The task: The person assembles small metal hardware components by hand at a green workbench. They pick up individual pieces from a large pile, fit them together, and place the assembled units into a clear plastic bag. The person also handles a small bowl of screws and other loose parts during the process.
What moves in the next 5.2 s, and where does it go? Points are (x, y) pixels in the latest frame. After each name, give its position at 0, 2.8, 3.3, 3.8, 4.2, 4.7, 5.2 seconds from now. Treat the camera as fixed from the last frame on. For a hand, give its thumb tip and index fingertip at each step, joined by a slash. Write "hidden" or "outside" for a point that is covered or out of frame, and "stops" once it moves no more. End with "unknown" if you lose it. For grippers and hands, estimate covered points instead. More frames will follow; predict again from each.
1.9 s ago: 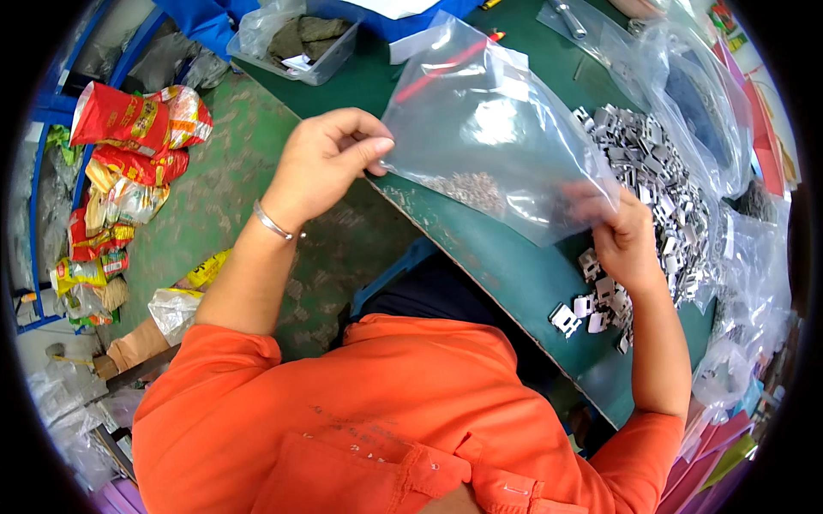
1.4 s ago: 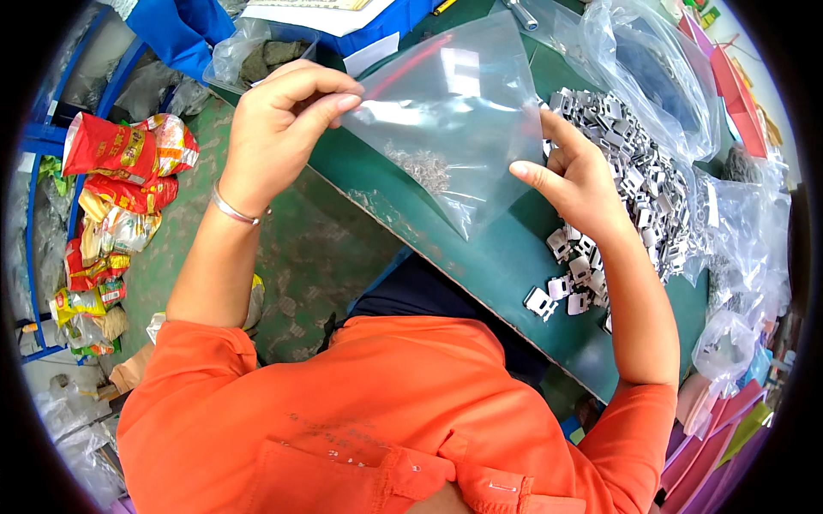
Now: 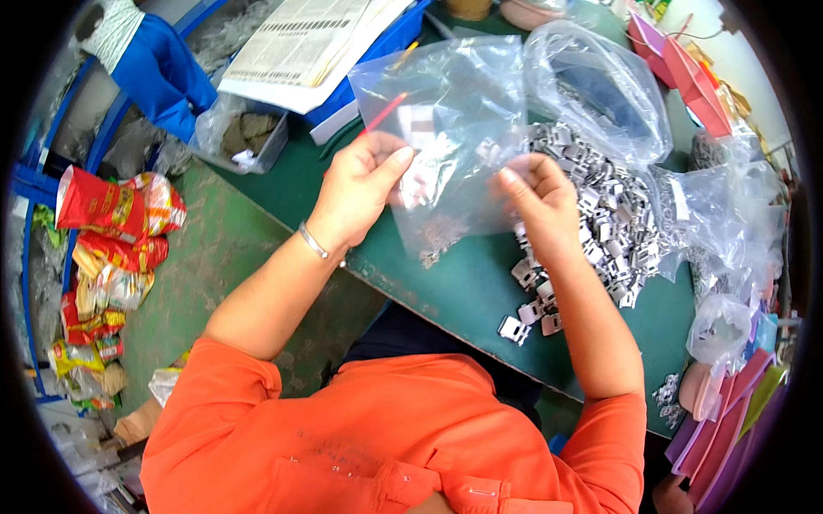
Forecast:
clear plastic bag with white label: (447, 139) hidden hidden hidden (395, 89) (386, 93) (383, 96)
right hand: (502, 171)/(502, 167) (564, 330)/(575, 328) (563, 323)/(574, 321) (564, 325)/(572, 322) (584, 362)/(598, 358) (700, 404)/(710, 408) (705, 375)/(718, 374)

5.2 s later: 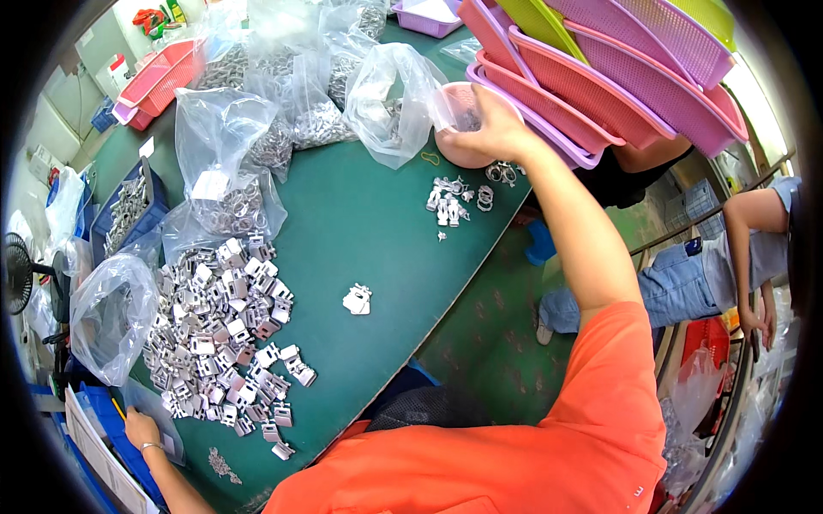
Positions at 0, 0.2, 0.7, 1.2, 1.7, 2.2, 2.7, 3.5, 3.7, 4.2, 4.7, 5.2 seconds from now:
small zip bag of metal rings: (463, 113) (454, 104) (488, 109) (482, 89) (460, 62) (414, 188) stops
bunch of small zip bags with small parts: hidden hidden (485, 102) (480, 79) (454, 47) (330, 249) stops
right hand: (454, 125)/(468, 93) (440, 119)/(461, 90) (506, 94)/(508, 84) (495, 71)/(498, 65) (478, 36)/(482, 26) (479, 98)/(480, 95) (489, 109)/(490, 102) (481, 100)/(487, 104) (485, 115)/(489, 107) (505, 92)/(501, 81) (493, 102)/(490, 96) (469, 126)/(468, 116)

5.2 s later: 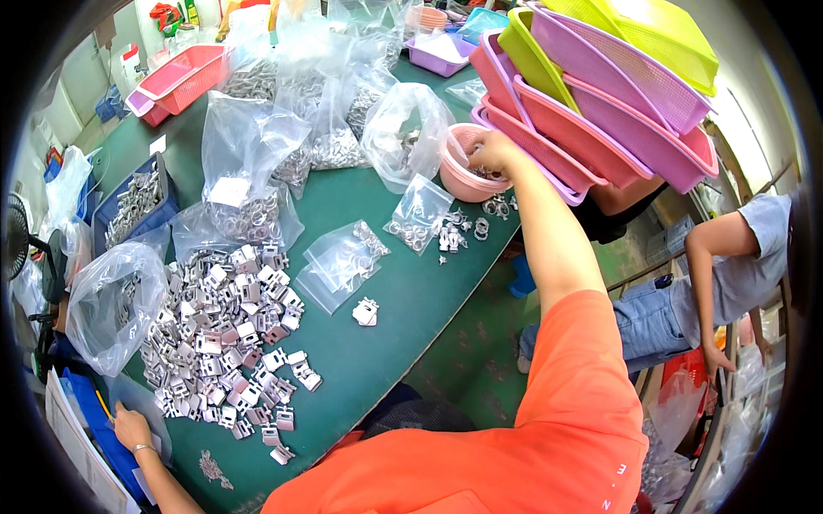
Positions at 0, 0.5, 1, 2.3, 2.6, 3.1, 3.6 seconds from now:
metal ring clasps: hidden hidden hidden (490, 162) (512, 150) (321, 192) (170, 465)
left hand: (126, 411)/(118, 401) (126, 411)/(119, 401) (127, 410)/(119, 400) (128, 408)/(121, 402) (129, 408)/(122, 401) (136, 389)/(141, 367) (148, 449)/(148, 428)
right hand: (472, 164)/(471, 154) (482, 168)/(473, 160) (486, 158)/(480, 151) (482, 163)/(485, 154) (491, 145)/(496, 137) (324, 205)/(327, 176) (186, 480)/(166, 477)

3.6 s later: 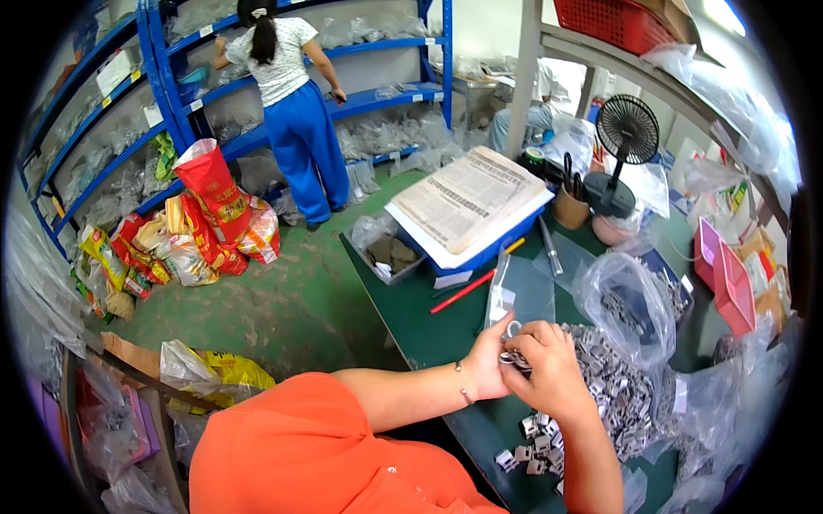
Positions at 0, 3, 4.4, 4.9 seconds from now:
left hand: (513, 313)/(543, 330) (309, 128)/(328, 118) (515, 348)/(523, 345) (518, 395)/(524, 396)

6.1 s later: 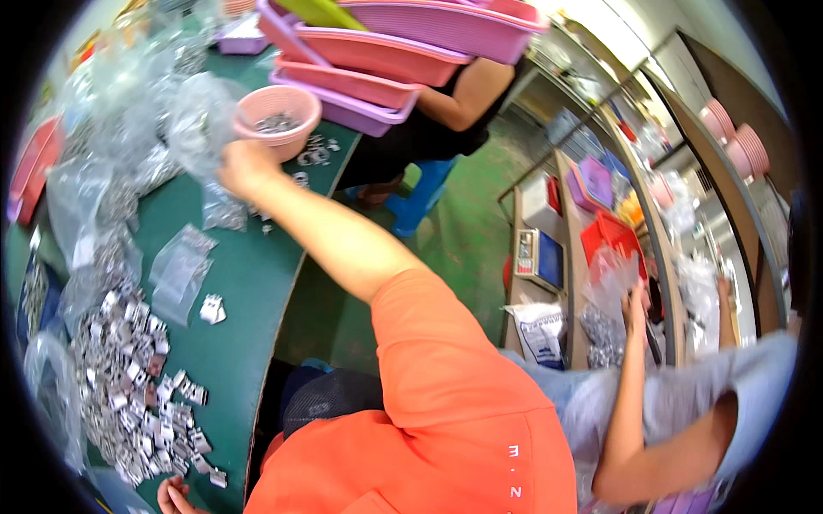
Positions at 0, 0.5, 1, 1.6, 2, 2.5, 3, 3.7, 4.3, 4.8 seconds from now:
small zip bag of metal rings: (225, 206) (199, 235) (229, 129) hidden hidden hidden hidden hidden hidden hidden
bunch of small zip bags with small parts: (181, 270) (178, 277) (217, 134) hidden hidden hidden hidden hidden hidden hidden
left hand: (169, 484)/(166, 476) (172, 474)/(174, 471) (179, 486)/(180, 481) outside outside outside outside outside unknown
right hand: (231, 173)/(234, 170) (188, 271)/(181, 245) (244, 108)/(241, 103) (161, 232)/(146, 222) (206, 500)/(197, 512) (213, 490)/(199, 501) (221, 495)/(207, 506) (223, 505)/(213, 511) (218, 499)/(210, 508) (222, 494)/(214, 504)

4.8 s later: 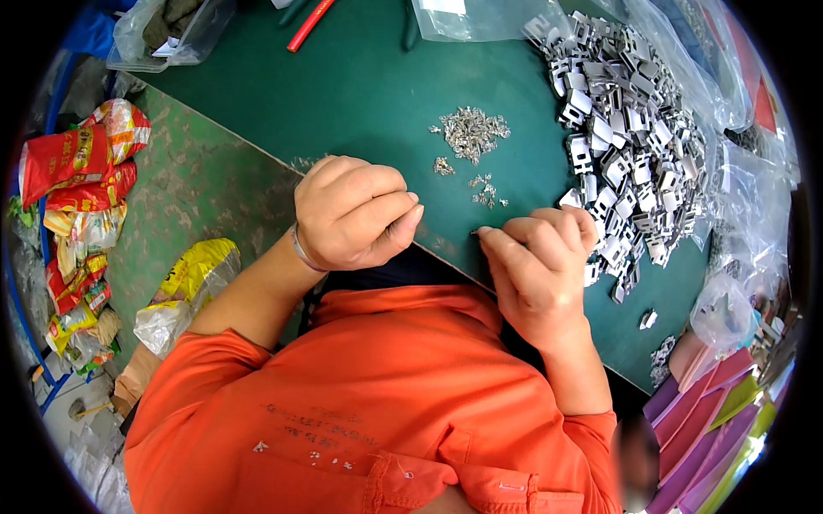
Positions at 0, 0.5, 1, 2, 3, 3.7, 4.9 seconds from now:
left hand: (409, 201)/(410, 198) (361, 113)/(356, 114) (353, 108)/(349, 108) unknown
right hand: (502, 247)/(499, 231) (495, 252)/(490, 231) (520, 263)/(522, 248) (512, 250)/(506, 231) (501, 228)/(503, 215) (539, 234)/(543, 221) (529, 251)/(542, 250)

